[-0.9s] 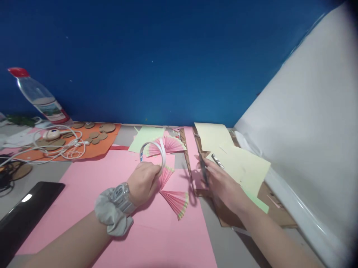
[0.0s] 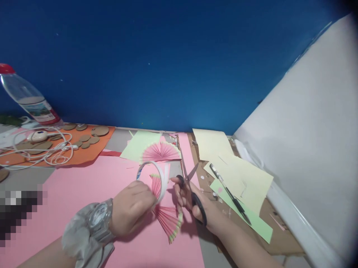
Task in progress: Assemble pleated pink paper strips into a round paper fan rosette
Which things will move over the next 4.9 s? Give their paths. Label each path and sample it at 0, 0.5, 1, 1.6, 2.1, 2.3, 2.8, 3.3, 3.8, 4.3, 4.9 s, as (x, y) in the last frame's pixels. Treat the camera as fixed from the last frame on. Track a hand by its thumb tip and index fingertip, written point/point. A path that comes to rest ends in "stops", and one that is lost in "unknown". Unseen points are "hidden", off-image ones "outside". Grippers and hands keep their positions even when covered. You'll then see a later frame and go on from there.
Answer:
thin roll of double-sided tape: (151, 180) (159, 190) (149, 175) (137, 165) (154, 178) (154, 179) (151, 178) (153, 179) stops
black-handled scissors: (190, 186) (204, 188) (197, 226) (178, 220) (177, 195) (175, 192) (173, 190) (174, 193) (174, 190) (175, 189) (177, 189)
left hand: (149, 206)/(154, 213) (156, 213)/(163, 213) (154, 193)/(156, 196) (137, 178)/(141, 181) (156, 196)/(157, 205) (156, 197)/(159, 201) (158, 196)/(164, 190) (157, 194)/(158, 191) (161, 204)/(162, 191) (162, 198)/(169, 198) (159, 195)/(168, 182)
right hand: (184, 209)/(174, 182) (182, 196)/(185, 195) (171, 216)/(176, 213) (179, 215)/(171, 198) (180, 201)/(181, 187) (184, 198)/(182, 188) (185, 197)/(185, 192) (186, 200)/(184, 196) (180, 198)/(182, 189) (180, 197)/(185, 191) (181, 198)/(186, 192)

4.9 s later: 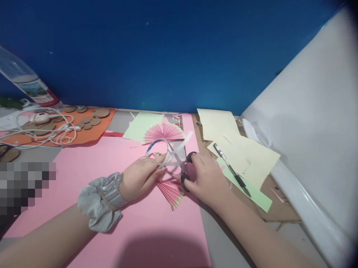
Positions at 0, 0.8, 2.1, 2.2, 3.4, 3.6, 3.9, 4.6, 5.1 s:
thin roll of double-sided tape: (158, 154) (160, 156) (159, 153) (158, 151) (153, 149) (138, 145) (135, 141) (135, 146) (135, 146)
black-handled scissors: (180, 165) (180, 166) (181, 166) (180, 166) (180, 166) (179, 173) (172, 184) (166, 187) (204, 149)
cut strip of white tape: hidden hidden hidden hidden (173, 150) (176, 159) (164, 167) (154, 170) (136, 150)
left hand: (162, 169)/(171, 157) (164, 171)/(168, 174) (158, 169)/(161, 176) (158, 169)/(161, 176) (156, 162)/(162, 153) (146, 150)/(146, 153) (144, 149)/(144, 152) (152, 155)/(152, 164) (118, 133)/(135, 145)
right hand: (184, 173)/(189, 167) (187, 174)/(192, 173) (191, 175)/(198, 178) (191, 176)/(197, 178) (184, 175)/(188, 173) (182, 178)/(186, 170) (184, 183)/(183, 176) (179, 184)/(178, 175) (212, 159)/(213, 157)

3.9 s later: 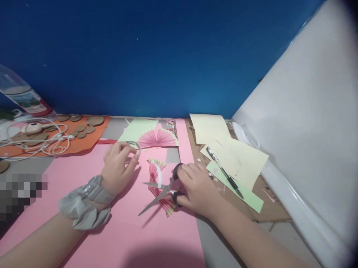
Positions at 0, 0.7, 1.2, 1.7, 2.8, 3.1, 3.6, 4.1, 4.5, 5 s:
black-handled scissors: (167, 191) (161, 193) (197, 153) (220, 155) (216, 155) stops
bow-shaped pleated pink paper strip: (159, 189) (159, 189) (159, 189) (159, 189) (158, 188) (151, 186) (156, 197) (157, 198) (158, 196) (159, 196)
cut strip of white tape: (158, 173) (147, 177) (130, 157) (132, 165) (173, 166) (173, 171) (168, 180) (171, 172) (168, 174) (167, 175)
left hand: (138, 156)/(139, 159) (145, 162)/(145, 171) (111, 142)/(128, 153) (113, 152)/(136, 168) (158, 179)/(146, 181) (154, 171)/(152, 177) (167, 186)/(172, 186) (167, 196)/(179, 183) (167, 194)/(178, 181) (165, 188)/(176, 182)
right hand: (178, 189)/(177, 181) (173, 190)/(173, 180) (204, 163)/(205, 161) (228, 159)/(229, 153) (186, 156)/(186, 166) (185, 159)/(184, 168) (171, 175)/(174, 176) (169, 174)/(178, 169) (164, 178)/(174, 170) (165, 176)/(172, 171)

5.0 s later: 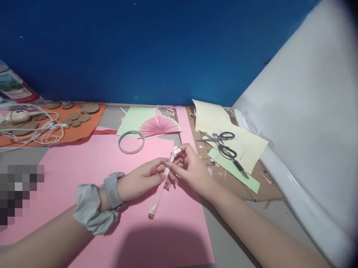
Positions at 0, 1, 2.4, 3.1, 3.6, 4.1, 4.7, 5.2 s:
cut strip of white tape: (171, 162) (170, 160) (172, 164) (172, 164) stops
left hand: (170, 174)/(181, 167) (169, 173)/(176, 153) (170, 173)/(175, 154) (172, 177)/(180, 175) (172, 178)/(179, 158) (172, 178)/(179, 158) (173, 180)/(178, 158) (175, 179)/(181, 163)
right hand: (169, 162)/(176, 157) (168, 161)/(176, 156) (177, 154)/(178, 159) (181, 152)/(179, 156) (179, 155)/(179, 156) (179, 155)/(178, 156) (180, 154)/(182, 153) (180, 156)/(178, 149)

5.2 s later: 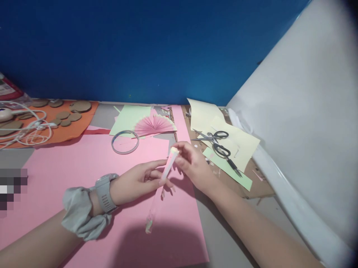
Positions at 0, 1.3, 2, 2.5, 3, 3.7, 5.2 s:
bow-shaped pleated pink paper strip: (162, 185) (160, 186) (160, 169) (161, 161) (159, 163) (160, 166) (161, 169)
cut strip of white tape: (168, 166) (169, 166) (167, 150) (166, 145) (162, 143) (161, 147) (170, 156)
left hand: (169, 179)/(176, 162) (168, 173)/(177, 173) (165, 168)/(167, 174) (163, 166)/(163, 172) (164, 165)/(166, 172) (163, 168)/(169, 166) (164, 167)/(169, 171)
right hand: (175, 155)/(173, 148) (175, 149)/(173, 153) (167, 168)/(165, 165) (166, 166)/(161, 161) (168, 164)/(162, 157) (168, 166)/(161, 159) (164, 162)/(164, 163)

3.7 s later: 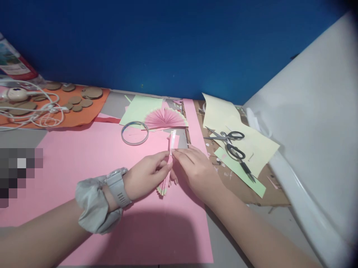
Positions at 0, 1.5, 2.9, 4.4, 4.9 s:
bow-shaped pleated pink paper strip: (169, 162) (171, 165) (208, 190) (177, 150) (174, 148)
cut strip of white tape: (172, 141) (182, 152) (184, 180) hidden hidden
left hand: (174, 163)/(179, 162) (175, 163)/(180, 167) (171, 166)/(162, 180) (169, 172)/(166, 180) (166, 173)/(167, 178)
right hand: (178, 162)/(171, 154) (175, 158)/(174, 158) (182, 166)/(178, 178) (174, 173)/(175, 177) (174, 173)/(174, 178)

